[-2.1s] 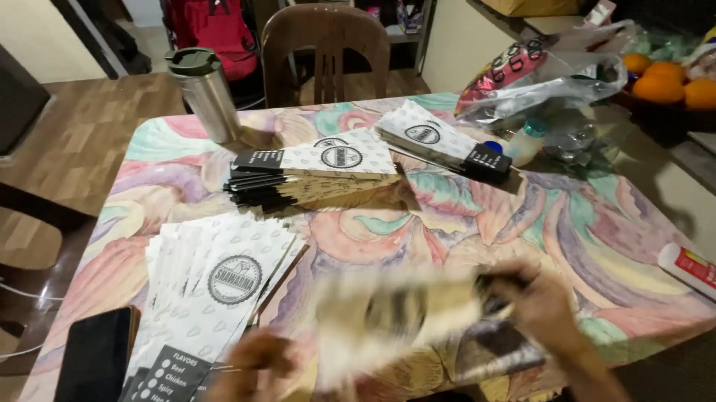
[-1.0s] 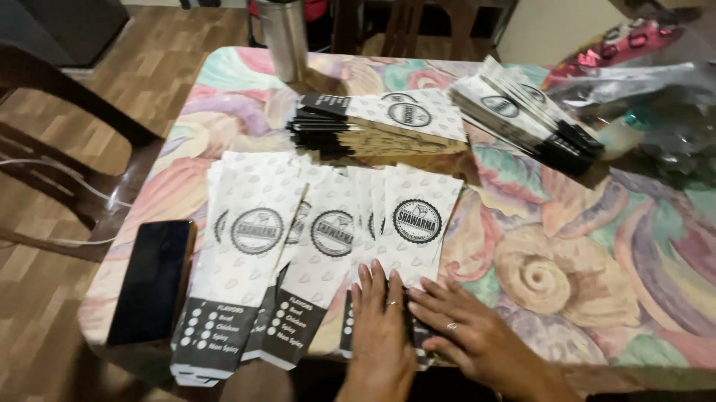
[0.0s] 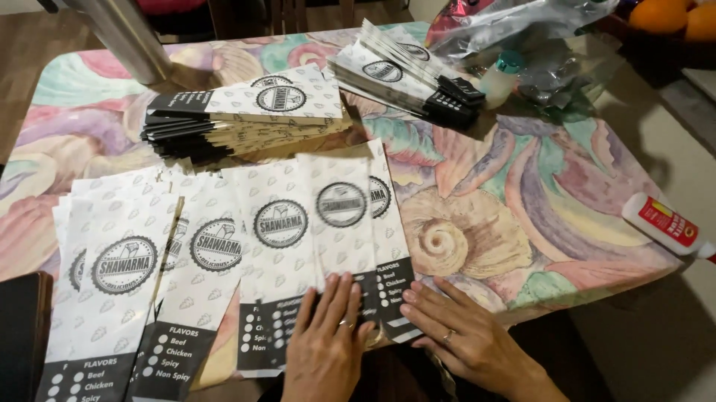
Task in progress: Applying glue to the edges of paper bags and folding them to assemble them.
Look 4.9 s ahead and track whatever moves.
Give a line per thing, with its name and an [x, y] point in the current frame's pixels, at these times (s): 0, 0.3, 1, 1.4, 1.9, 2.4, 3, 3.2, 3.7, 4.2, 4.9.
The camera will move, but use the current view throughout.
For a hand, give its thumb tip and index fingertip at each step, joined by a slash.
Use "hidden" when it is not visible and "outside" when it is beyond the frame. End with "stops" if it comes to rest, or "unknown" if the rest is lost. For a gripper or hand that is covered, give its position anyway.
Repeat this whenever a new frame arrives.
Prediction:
shawarma paper bag: [343, 232] [392, 223] [442, 212] [452, 215] [453, 209] [453, 211] [556, 189] [561, 187] [561, 187] [561, 187] [556, 190]
shawarma paper bag: [387, 229] [364, 231] [389, 230] [390, 227] [390, 227] [390, 227] [438, 215] [444, 212] [453, 216] [456, 213] [473, 214]
shawarma paper bag: [282, 252] [331, 238] stops
left hand: [375, 323]/[359, 286] [396, 323]/[381, 289] [456, 321]/[450, 298] [479, 321]/[467, 310] [474, 299]/[468, 302] [465, 303]/[465, 301] [473, 309]/[470, 281] [474, 317]/[465, 295] [479, 318]/[470, 315] [476, 300]/[469, 304] [494, 302]/[495, 272]
right hand: [414, 339]/[403, 307] [417, 339]/[415, 303] [476, 317]/[472, 285] [483, 318]/[486, 295] [484, 300]/[491, 301] [472, 305]/[469, 282] [592, 262]/[574, 247] [504, 308]/[504, 282] [493, 314]/[491, 299] [486, 300]/[492, 294] [579, 273]/[580, 253]

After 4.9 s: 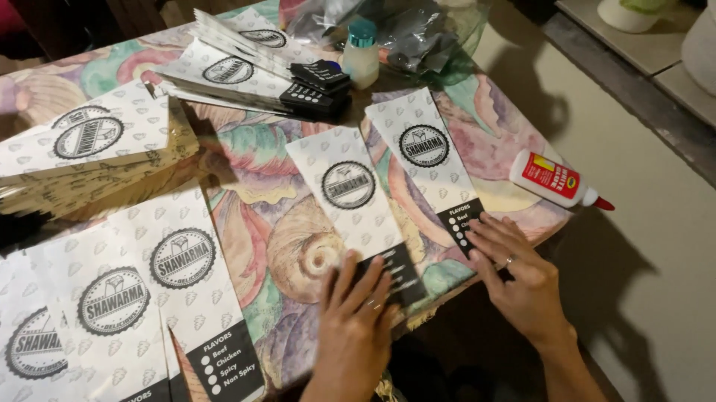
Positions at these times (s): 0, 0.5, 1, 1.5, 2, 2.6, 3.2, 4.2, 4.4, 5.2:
shawarma paper bag: [359, 214] [398, 195] stops
shawarma paper bag: [196, 290] [196, 290] [201, 290] [224, 282] [242, 275] [249, 267] [354, 218] stops
shawarma paper bag: [120, 324] [120, 324] [120, 324] [120, 324] [120, 324] [120, 324] [120, 324] [274, 267] [273, 272] [277, 255]
left hand: [396, 305]/[390, 274] [443, 277]/[438, 248] [284, 376]/[274, 350] outside/[263, 391] [282, 381]/[278, 374] [267, 377]/[286, 347] [411, 299]/[413, 284] [329, 355]/[290, 312] [283, 379]/[275, 349] [324, 364]/[316, 352]
right hand: [471, 255]/[467, 234] [491, 249]/[477, 238] [393, 326]/[385, 320] [284, 393]/[268, 383] [300, 373]/[295, 370] [342, 329]/[331, 323] [441, 283]/[432, 264] [321, 369]/[302, 351] outside/[293, 372] [332, 359]/[324, 352]

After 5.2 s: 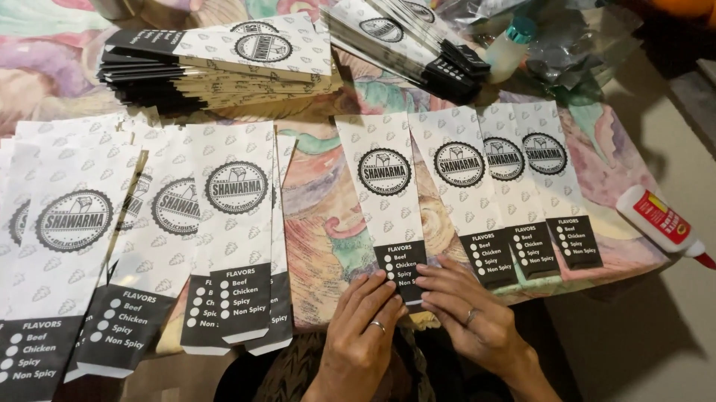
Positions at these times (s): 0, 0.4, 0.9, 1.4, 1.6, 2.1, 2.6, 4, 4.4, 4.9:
shawarma paper bag: [390, 203] [390, 204] [397, 202] [423, 201] stops
shawarma paper bag: [237, 221] [237, 221] [237, 221] [237, 221] [237, 222] [346, 204] [359, 204] [364, 207] [368, 205] [375, 207]
shawarma paper bag: hidden hidden hidden hidden hidden [302, 220] [306, 221] [281, 218] stops
left hand: [407, 312]/[403, 300] [415, 299]/[399, 294] [404, 302]/[420, 273] [421, 305]/[430, 275] [263, 336]/[282, 263] [351, 304]/[364, 247] [359, 296]/[326, 251] [365, 299]/[377, 297] [367, 312]/[392, 279] [334, 317]/[359, 275]
right hand: [421, 308]/[419, 299] [418, 295]/[422, 295] [498, 279]/[497, 259] [497, 288]/[493, 264] [462, 303]/[467, 277] [386, 319]/[381, 292] [381, 328]/[378, 286] [398, 300]/[396, 301] [445, 294]/[448, 271] [446, 297]/[447, 271]

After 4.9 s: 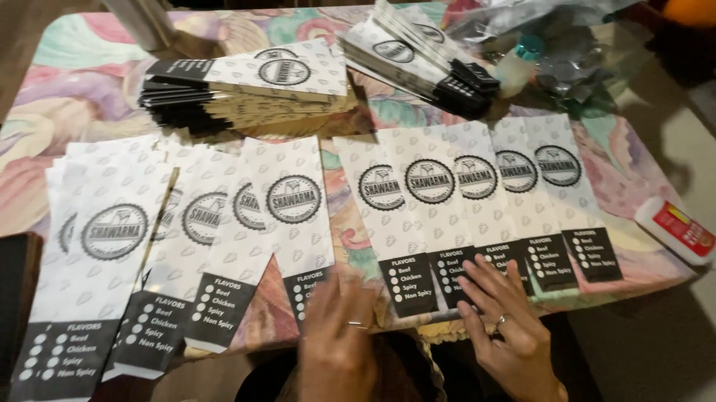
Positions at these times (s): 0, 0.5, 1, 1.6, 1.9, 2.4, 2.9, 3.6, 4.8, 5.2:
shawarma paper bag: [300, 230] [341, 224] stops
shawarma paper bag: [239, 239] [239, 239] [239, 239] [239, 239] [239, 239] [239, 239] [250, 238] [289, 236] stops
left hand: [349, 326]/[373, 284] [363, 314]/[367, 279] [367, 331]/[364, 314] [361, 323]/[359, 318] [365, 310]/[361, 308] [361, 311]/[366, 302] [267, 306]/[257, 273] [321, 306]/[316, 272] [307, 324]/[306, 322] [273, 331]/[278, 319]
right hand: [460, 307]/[460, 281] [417, 316]/[408, 294] [377, 336]/[374, 313] [380, 320]/[383, 323] [372, 309]/[379, 315] [409, 310]/[379, 305] [373, 311]/[369, 295] [364, 316]/[359, 296] [326, 323]/[329, 325] [332, 322]/[328, 318]

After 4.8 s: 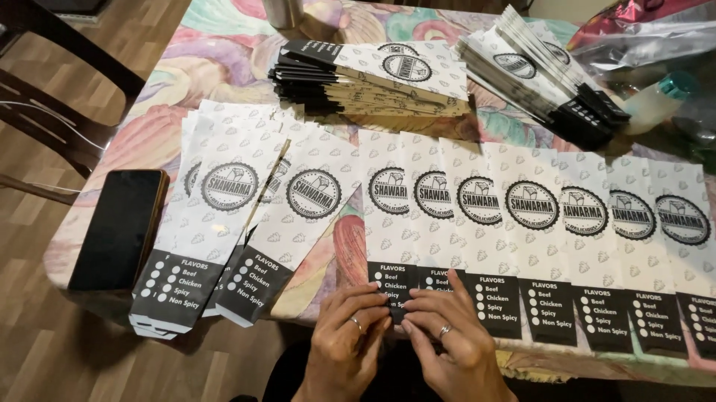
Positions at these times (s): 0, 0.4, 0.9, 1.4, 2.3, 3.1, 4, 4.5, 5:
shawarma paper bag: [294, 221] [294, 221] [337, 224] [342, 218] [340, 216] [341, 217] [349, 218] stops
shawarma paper bag: [213, 218] [213, 218] [213, 218] [213, 218] [213, 218] [254, 213] [306, 213] [299, 215] [298, 214]
left hand: [388, 316]/[387, 314] [354, 313]/[361, 304] [317, 325]/[345, 272] [337, 294]/[352, 263] [325, 309]/[329, 306] [294, 285]/[244, 246] [314, 269]/[294, 250] [278, 319]/[278, 301] [281, 315]/[276, 302]
right hand: [404, 320]/[408, 323] [409, 321]/[407, 315] [414, 325]/[398, 305] [416, 324]/[399, 302] [349, 316]/[354, 313] [358, 321]/[341, 302] [354, 323]/[343, 299] [303, 334]/[302, 311] [292, 322]/[293, 311]

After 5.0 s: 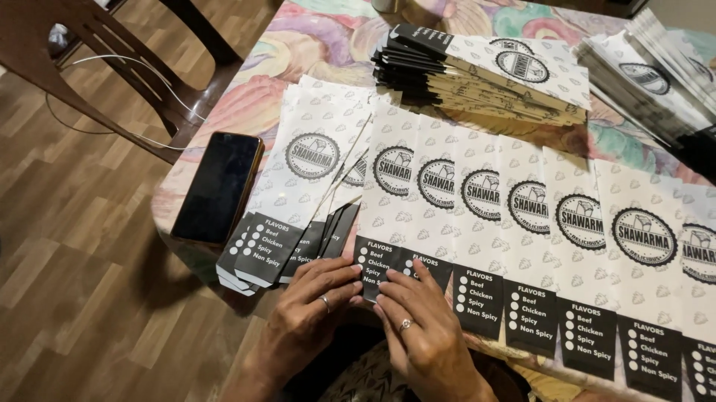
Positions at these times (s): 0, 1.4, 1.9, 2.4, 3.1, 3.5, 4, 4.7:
left hand: [361, 301]/[361, 287] [352, 289]/[368, 268] [332, 308]/[340, 280] [431, 288]/[440, 270] outside outside outside outside
right hand: [370, 310]/[374, 300] [382, 307]/[386, 292] [507, 348]/[511, 346] outside outside outside outside outside

